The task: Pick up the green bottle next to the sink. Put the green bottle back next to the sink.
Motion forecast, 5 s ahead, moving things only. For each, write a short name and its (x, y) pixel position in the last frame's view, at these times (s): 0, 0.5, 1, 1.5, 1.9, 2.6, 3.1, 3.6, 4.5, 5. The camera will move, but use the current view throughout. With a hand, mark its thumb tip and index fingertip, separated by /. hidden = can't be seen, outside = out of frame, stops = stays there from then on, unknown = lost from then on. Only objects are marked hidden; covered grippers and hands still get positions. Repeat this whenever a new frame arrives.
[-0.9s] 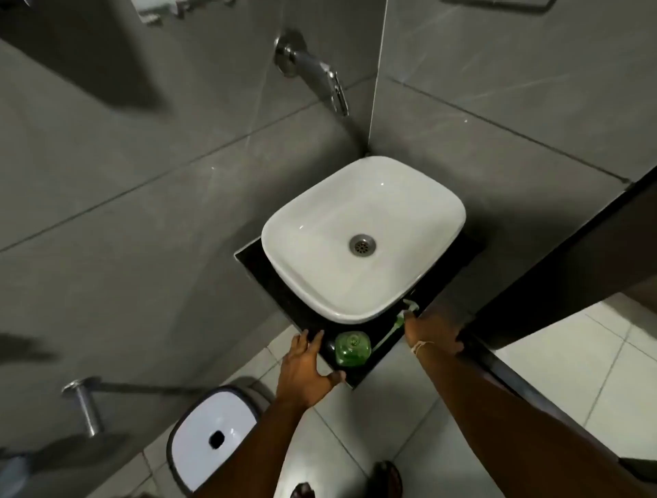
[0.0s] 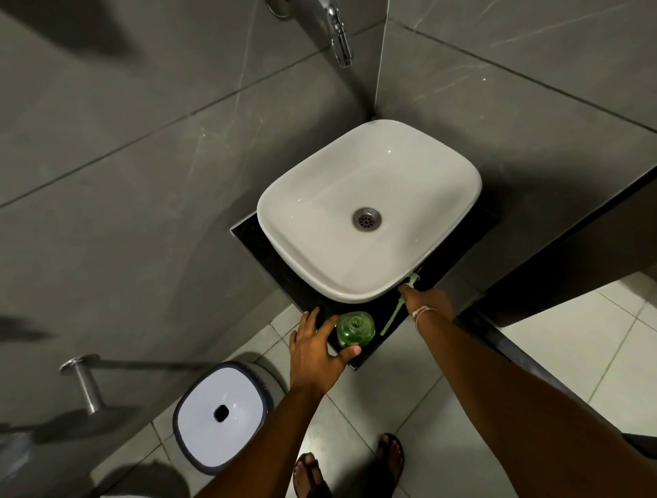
light green soap pump with tube: (409, 286) (419, 282) (371, 299) (352, 322) (354, 319) stops
right hand: (401, 284)/(417, 301) (413, 291)/(413, 290) (366, 311)/(373, 298) (344, 331)/(356, 307) (353, 328)/(361, 319) (351, 332)/(360, 323) (348, 332)/(356, 320) (345, 330)/(354, 319) (344, 332)/(360, 326) (343, 332)/(363, 326)

